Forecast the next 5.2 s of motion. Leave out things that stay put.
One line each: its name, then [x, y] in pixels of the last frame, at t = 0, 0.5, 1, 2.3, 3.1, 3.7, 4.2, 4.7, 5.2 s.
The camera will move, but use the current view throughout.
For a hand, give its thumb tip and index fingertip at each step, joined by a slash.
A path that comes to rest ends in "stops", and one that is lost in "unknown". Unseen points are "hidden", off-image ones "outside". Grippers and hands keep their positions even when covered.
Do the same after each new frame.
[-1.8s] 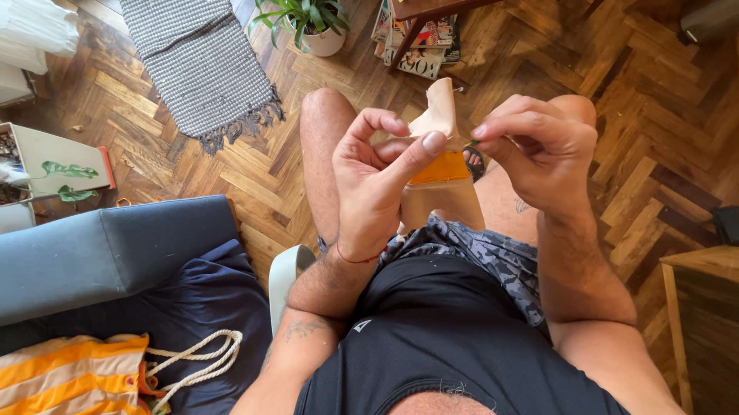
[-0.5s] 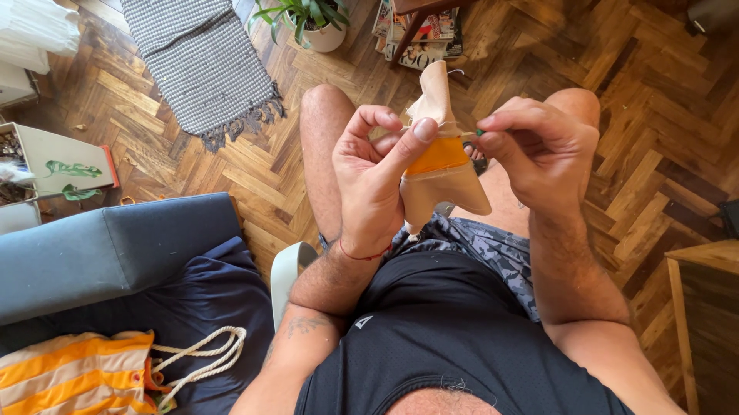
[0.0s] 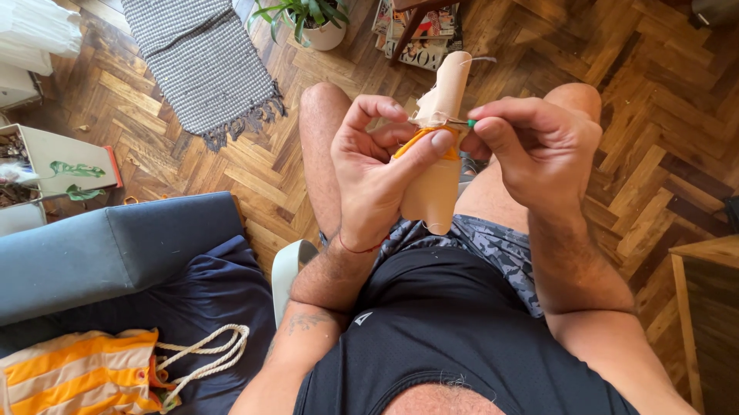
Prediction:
beige and orange fabric strip: [436, 144] [435, 141] [431, 153] [367, 185] [358, 169] [372, 174] [414, 168] [448, 161] [467, 162]
green-handled seam ripper: [470, 123] [470, 124] [472, 138] [401, 164] [403, 145] [423, 147] [453, 145] [490, 131] [533, 127]
left hand: [439, 136]/[398, 115] [435, 143]/[394, 118] [440, 155]/[431, 133] [380, 182]/[368, 166] [353, 170]/[336, 144] [370, 178]/[347, 148] [414, 169]/[402, 146] [454, 150]/[446, 137] [473, 148]/[463, 152]
right hand: [476, 122]/[477, 118] [474, 121]/[477, 123] [474, 139]/[483, 130] [403, 163]/[406, 152] [403, 149]/[406, 139] [427, 152]/[429, 138] [460, 146]/[459, 135] [504, 125]/[493, 120] [558, 123]/[536, 119]

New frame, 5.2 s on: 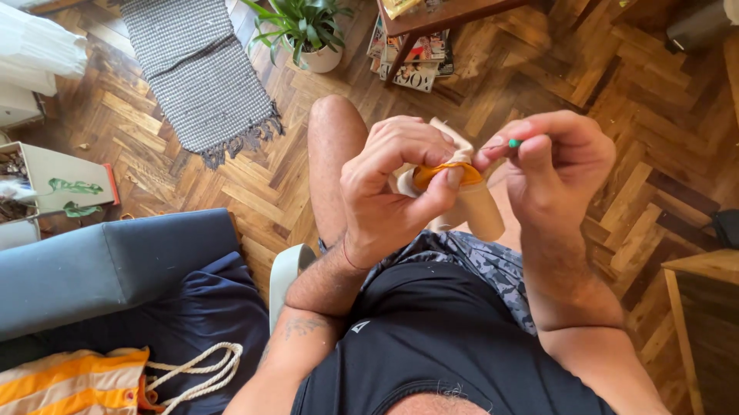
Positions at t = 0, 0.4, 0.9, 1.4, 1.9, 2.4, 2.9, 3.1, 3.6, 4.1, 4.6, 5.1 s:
beige and orange fabric strip: [453, 175] [436, 189] [375, 216] [323, 255] [309, 277] [306, 280] [296, 282] [290, 266] [280, 243] [301, 165] [376, 150] [341, 118]
green-handled seam ripper: [513, 144] [487, 168] [425, 174] [366, 195] [331, 219] [320, 232] [314, 246] [310, 165] [313, 192] [366, 117] [417, 137] [431, 48]
left hand: [457, 163]/[448, 166] [442, 171]/[427, 178] [392, 184]/[374, 204] [328, 232]/[316, 237] [312, 253]/[294, 256] [309, 254]/[291, 264] [300, 260]/[281, 265] [297, 252]/[284, 248] [299, 228]/[270, 216] [306, 171]/[269, 187] [349, 125]/[352, 121] [307, 105]/[310, 78]
right hand: [534, 140]/[516, 136] [502, 169]/[496, 155] [434, 172]/[431, 163] [377, 195]/[374, 180] [335, 214]/[333, 202] [322, 224]/[323, 218] [315, 230]/[308, 228] [317, 160]/[313, 156] [305, 212]/[309, 187] [354, 141]/[360, 112] [393, 156]/[411, 134] [436, 51]/[435, 28]

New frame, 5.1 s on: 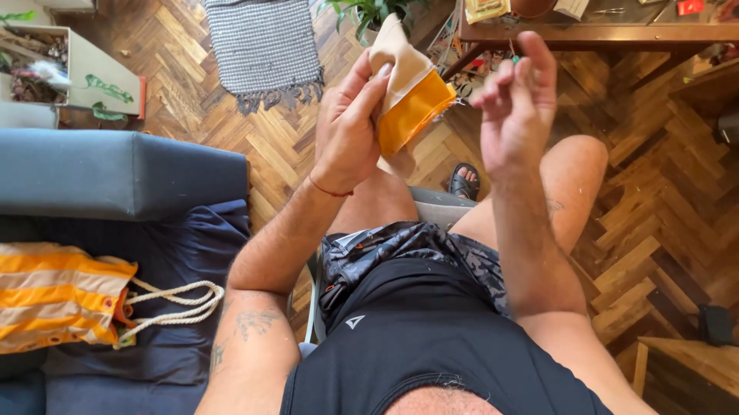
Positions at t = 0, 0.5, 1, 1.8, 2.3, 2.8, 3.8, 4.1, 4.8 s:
beige and orange fabric strip: [410, 98] [380, 110] [310, 96] [329, 72] [387, 121] [400, 95] stops
green-handled seam ripper: [515, 59] hidden hidden hidden [523, 62] [522, 90] [412, 96] [417, 99] [419, 95]
left hand: [384, 75]/[393, 50] [356, 72]/[367, 63] [249, 65]/[263, 61] [214, 59]/[210, 48] [387, 215]/[397, 195] [404, 100]/[385, 93] [387, 113]/[389, 105] [386, 112]/[389, 105] [389, 107]/[390, 105]
right hand: [519, 63]/[527, 40] [378, 101]/[388, 90] [371, 57]/[335, 74] outside [507, 55]/[510, 69] [506, 83]/[507, 94] [417, 88]/[415, 89] [422, 89]/[419, 93] [419, 87]/[421, 87]

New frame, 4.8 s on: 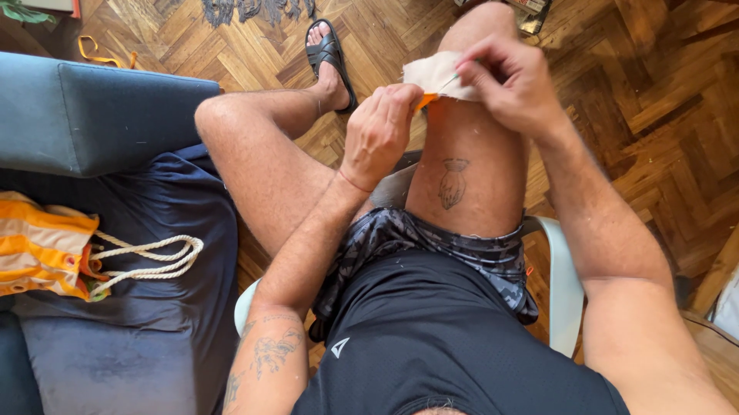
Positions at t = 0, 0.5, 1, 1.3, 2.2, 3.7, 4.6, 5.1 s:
beige and orange fabric strip: [432, 85] [434, 78] [435, 75] [437, 73] [432, 70] [417, 82] [419, 84] [413, 83]
green-handled seam ripper: [455, 77] [450, 65] [497, 84] [469, 77] [455, 91] [437, 88] [438, 84] [444, 76]
left hand: [417, 98]/[418, 94] [423, 102]/[430, 90] [435, 105]/[449, 92] [442, 108]/[443, 97] [429, 104]/[431, 99] [412, 108]/[417, 101] [409, 103]/[411, 96] [389, 91]/[391, 84]
right hand: [457, 67]/[460, 66] [454, 49]/[445, 54] [510, 67]/[495, 78] [479, 58]/[471, 68] [459, 82]/[457, 83] [438, 80]/[436, 75] [441, 73]/[440, 73] [447, 61]/[446, 66]

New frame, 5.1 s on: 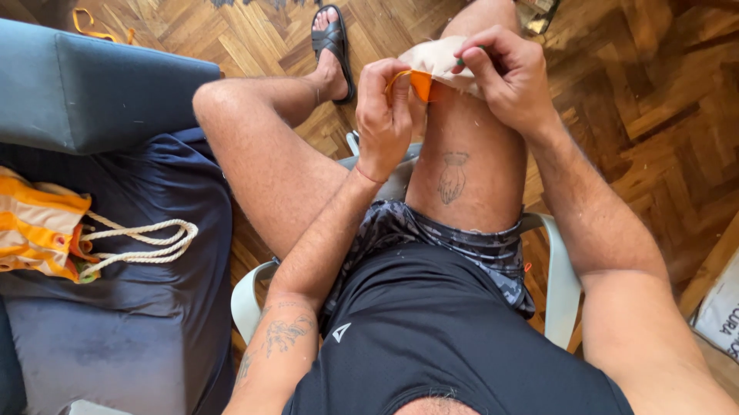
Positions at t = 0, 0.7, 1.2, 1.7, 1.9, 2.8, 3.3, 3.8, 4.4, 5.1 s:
beige and orange fabric strip: [427, 69] [452, 35] [435, 43] [431, 43] [433, 43] [432, 41] [428, 41] [429, 42] [428, 50] [431, 51]
green-handled seam ripper: [458, 63] [527, 12] [468, 43] [456, 48] [464, 43] [469, 41] [457, 61] [449, 65] [457, 68] [463, 52]
left hand: [402, 76]/[405, 70] [467, 79]/[468, 68] [432, 45]/[434, 37] [420, 50]/[422, 44] [413, 50]/[415, 42] [406, 53]/[407, 43] [402, 43]/[402, 33] [407, 52]/[405, 43] [401, 56]/[402, 48] [431, 66]/[413, 49]
right hand: [463, 49]/[461, 54] outside/[527, 0] [481, 18]/[467, 38] [462, 24]/[453, 42] [474, 21]/[461, 34] [486, 20]/[469, 33] [465, 63]/[464, 55] [450, 65]/[451, 62] [468, 58]/[466, 60] [476, 31]/[464, 46]

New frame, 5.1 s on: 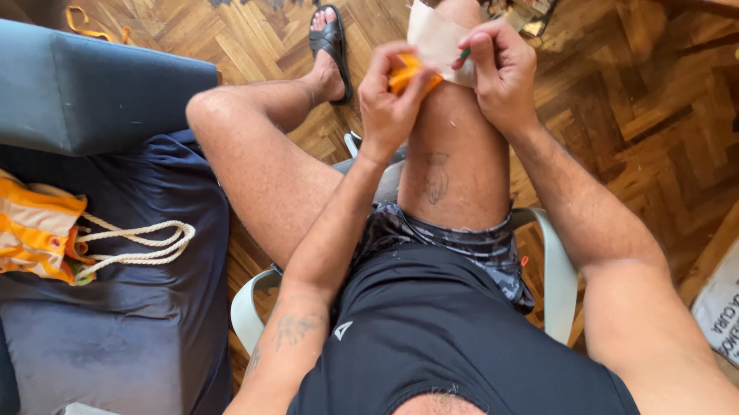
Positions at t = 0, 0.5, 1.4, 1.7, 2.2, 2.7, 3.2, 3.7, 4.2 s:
green-handled seam ripper: [464, 54] [462, 54] [466, 65] [465, 65] [462, 69] [457, 76] [456, 68] [459, 60] [455, 62]
left hand: [432, 68]/[414, 51] [429, 76]/[430, 74] [431, 83]/[433, 83] [431, 84]/[433, 83] [432, 85]/[434, 82] [435, 86]/[433, 85] [434, 87]/[434, 82] [428, 79]/[433, 80] [428, 78]/[433, 78]
right hand: [477, 34]/[465, 48] [476, 36]/[459, 43] [469, 52]/[462, 62] [468, 46]/[464, 59] [461, 55]/[460, 68] [455, 61]/[452, 77] [451, 52]/[453, 70] [458, 39]/[454, 57] [455, 41]/[450, 59]

